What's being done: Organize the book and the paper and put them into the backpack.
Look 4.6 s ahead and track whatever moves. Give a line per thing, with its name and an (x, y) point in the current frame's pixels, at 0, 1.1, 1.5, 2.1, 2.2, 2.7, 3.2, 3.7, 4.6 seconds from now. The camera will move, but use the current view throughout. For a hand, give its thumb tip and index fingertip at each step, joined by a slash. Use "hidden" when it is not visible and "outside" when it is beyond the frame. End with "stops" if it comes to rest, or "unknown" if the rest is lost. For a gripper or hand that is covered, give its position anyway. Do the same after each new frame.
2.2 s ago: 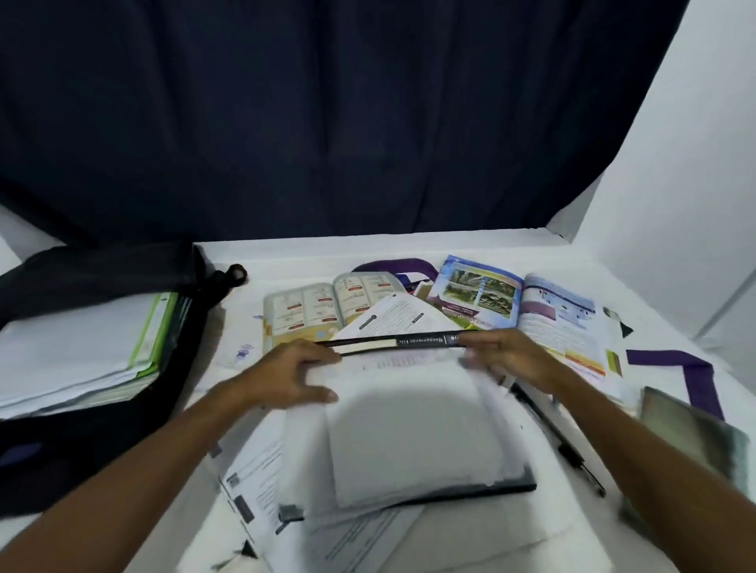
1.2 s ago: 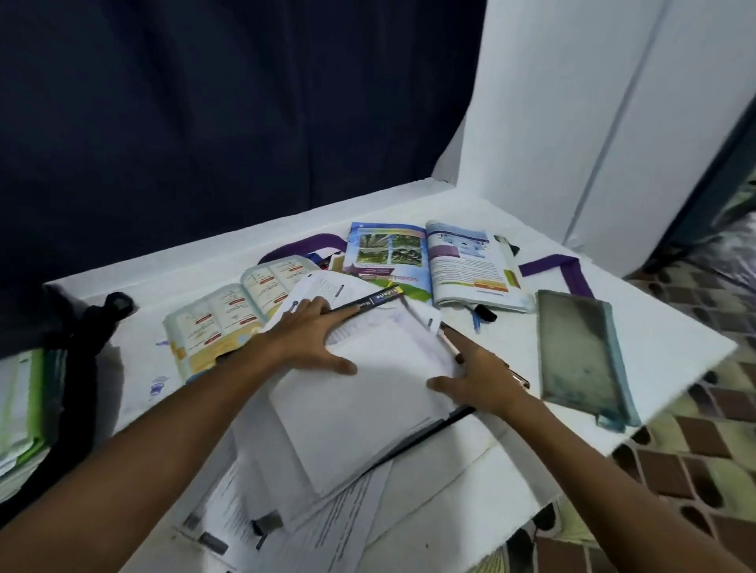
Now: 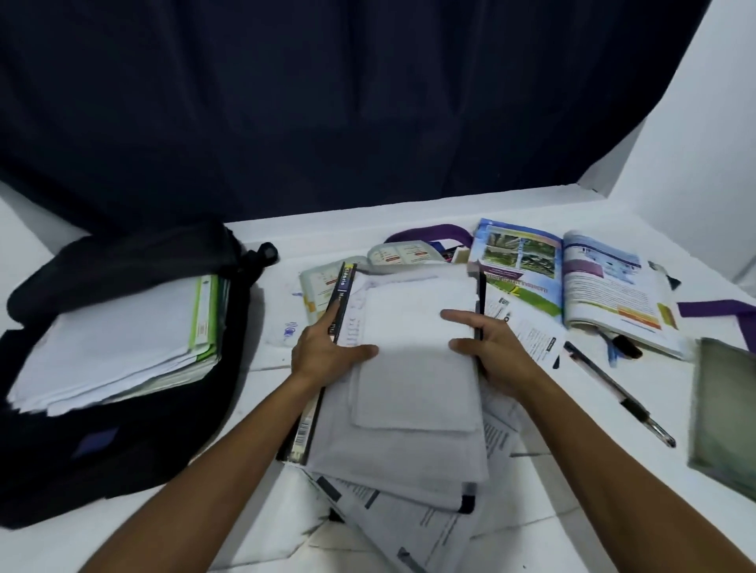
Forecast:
clear plastic folder of papers: (402, 376) (389, 278) (386, 278) (382, 270) (386, 267) (419, 237) (414, 227) (396, 282) (192, 340)
left hand: (377, 347)/(347, 294) (350, 324)/(314, 240) (351, 326)/(314, 243) (345, 320)/(300, 243) (347, 315)/(313, 237) (329, 257)/(268, 205) (376, 251)/(315, 225) (301, 311)/(286, 258) (44, 376)/(72, 343)
right hand: (450, 346)/(441, 315) (444, 306)/(454, 231) (445, 324)/(452, 249) (425, 319)/(428, 246) (430, 314)/(433, 243) (451, 249)/(471, 197) (453, 228)/(511, 180) (572, 232)/(507, 232) (271, 319)/(246, 295)

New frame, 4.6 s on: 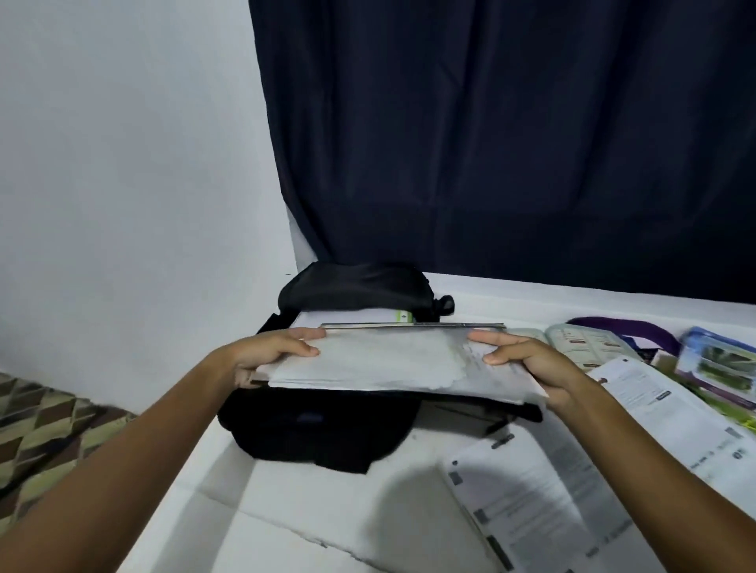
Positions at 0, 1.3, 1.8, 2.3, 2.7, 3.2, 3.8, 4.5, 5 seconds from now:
clear plastic folder of papers: (396, 360) (350, 313) (340, 329) stops
OMG Modul workbook: (602, 473) (602, 473) (602, 473) (602, 473) (623, 488) (625, 487) (612, 508) (577, 558) (598, 571)
black backpack: (337, 396) (343, 376) (330, 369) (315, 355) stops
left hand: (324, 354)/(330, 336) (328, 279)/(366, 248) (375, 286)/(384, 274) (560, 403)/(560, 381) (614, 363)/(592, 362) (590, 331)/(601, 354) (504, 317)/(536, 356) (534, 519)/(518, 446) (527, 536)/(522, 467)
right hand: (484, 364)/(463, 337) (321, 326)/(363, 326) (322, 345)/(322, 340) outside outside outside outside/(711, 438) (604, 548)/(583, 490) (644, 562)/(606, 515)

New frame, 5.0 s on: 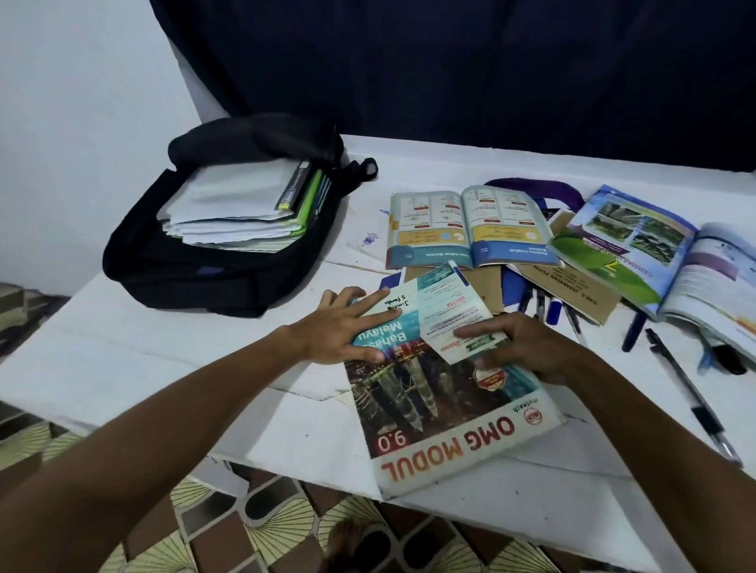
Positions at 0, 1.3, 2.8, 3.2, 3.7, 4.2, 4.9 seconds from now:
OMG Modul workbook: (446, 378) (339, 251) (294, 224) (291, 210) (246, 199) stops
black backpack: (224, 219) (224, 219) (256, 243) (251, 242) (386, 162) stops
left hand: (385, 354)/(400, 306) (253, 234)/(252, 183) (253, 111)/(265, 87) (255, 125)/(267, 97) (438, 200)/(452, 172) (608, 226)/(585, 207) (591, 183)/(580, 201)
right hand: (475, 366)/(455, 335) (343, 231)/(346, 186) (194, 227)/(216, 181) (209, 197)/(229, 166) (494, 202)/(498, 206) outside outside

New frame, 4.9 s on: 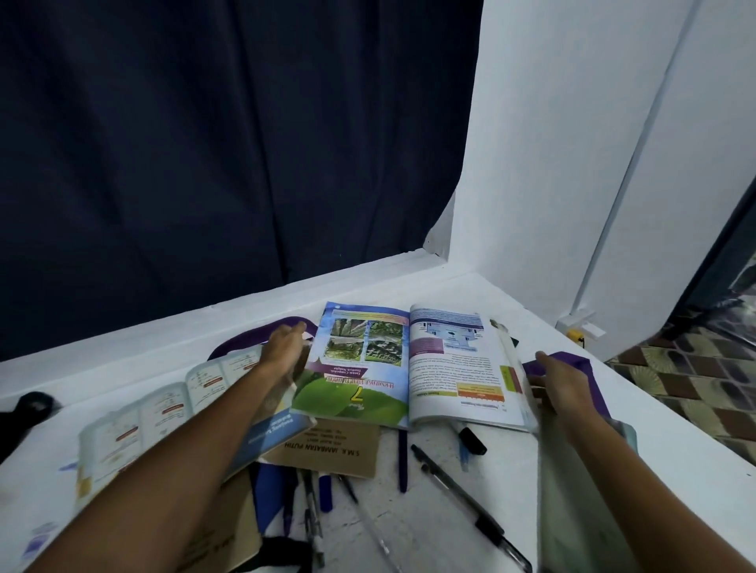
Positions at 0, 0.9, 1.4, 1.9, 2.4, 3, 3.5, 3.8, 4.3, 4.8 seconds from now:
Bahasa Melayu textbook: (410, 366) (398, 354) (365, 360) (324, 350) outside outside outside outside outside outside
black backpack: (18, 425) (18, 425) (18, 425) (18, 425) (18, 425) (18, 425) outside outside outside outside
left hand: (303, 322)/(306, 338) (309, 303)/(337, 307) (343, 363)/(335, 325) (294, 344)/(279, 305) outside outside outside outside outside (44, 508)/(55, 454)
right hand: (534, 355)/(527, 370) (523, 289)/(490, 291) (408, 343)/(399, 358) (367, 352)/(368, 324) outside outside outside outside outside (143, 422)/(141, 421)

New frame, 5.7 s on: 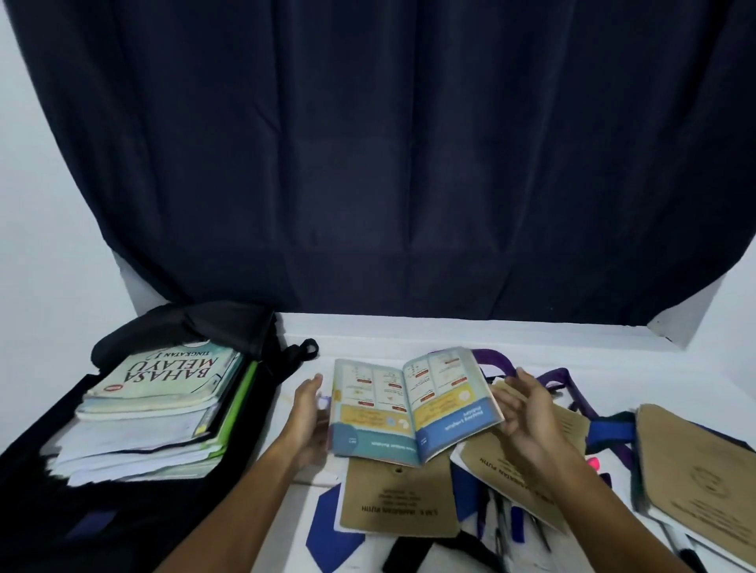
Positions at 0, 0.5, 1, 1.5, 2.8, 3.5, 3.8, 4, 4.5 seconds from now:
small Matematik book: (410, 410) (377, 416) (333, 383) (160, 402) (187, 377) (202, 364) (183, 356) stops
brown exercise book: (399, 490) (399, 490) (399, 490) (399, 490) (399, 490) (399, 490) (399, 490) (398, 468) (395, 466)
black backpack: (142, 443) (142, 443) (142, 443) (142, 443) (174, 430) (148, 423) (160, 427) stops
left hand: (322, 374)/(344, 398) (355, 433)/(351, 397) (302, 403)/(299, 371) (98, 426)/(120, 399) (188, 320)/(204, 297) (204, 315)/(221, 303) (314, 408)/(328, 384) (360, 454)/(356, 421) (366, 455)/(354, 421)
right hand: (512, 372)/(498, 379) (405, 424)/(399, 413) (352, 399)/(351, 372) (158, 407)/(175, 385) (90, 407)/(135, 379) (140, 385)/(157, 379) (336, 409)/(334, 400) (443, 452)/(434, 454) (427, 480)/(422, 457)

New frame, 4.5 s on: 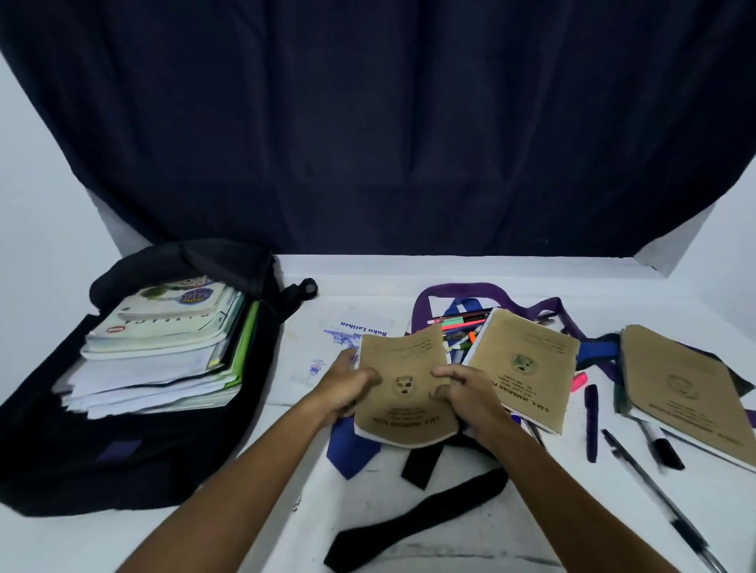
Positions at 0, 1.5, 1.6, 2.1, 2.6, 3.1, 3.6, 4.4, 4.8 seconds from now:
brown exercise book: (404, 388) (396, 508) stops
brown exercise book: (523, 366) (517, 365) (518, 366) (528, 349) (398, 460) (392, 497) stops
brown exercise book: (683, 390) (683, 390) (683, 390) (683, 390) (683, 390) (683, 390) (683, 390) (650, 359) (471, 355)
left hand: (378, 378)/(363, 350) (495, 366)/(488, 344) (500, 369)/(490, 343) (488, 351)/(487, 334) (374, 458)/(386, 389) (363, 519)/(377, 455) (635, 393)/(627, 351) (632, 375)/(598, 334) (451, 376)/(444, 358)
right hand: (435, 397)/(429, 378) (573, 405)/(571, 389) (560, 402)/(568, 383) (571, 384)/(574, 353) (456, 439)/(418, 414) (435, 442)/(411, 443) (715, 414)/(708, 402) (713, 397)/(697, 368) (526, 379)/(501, 347)

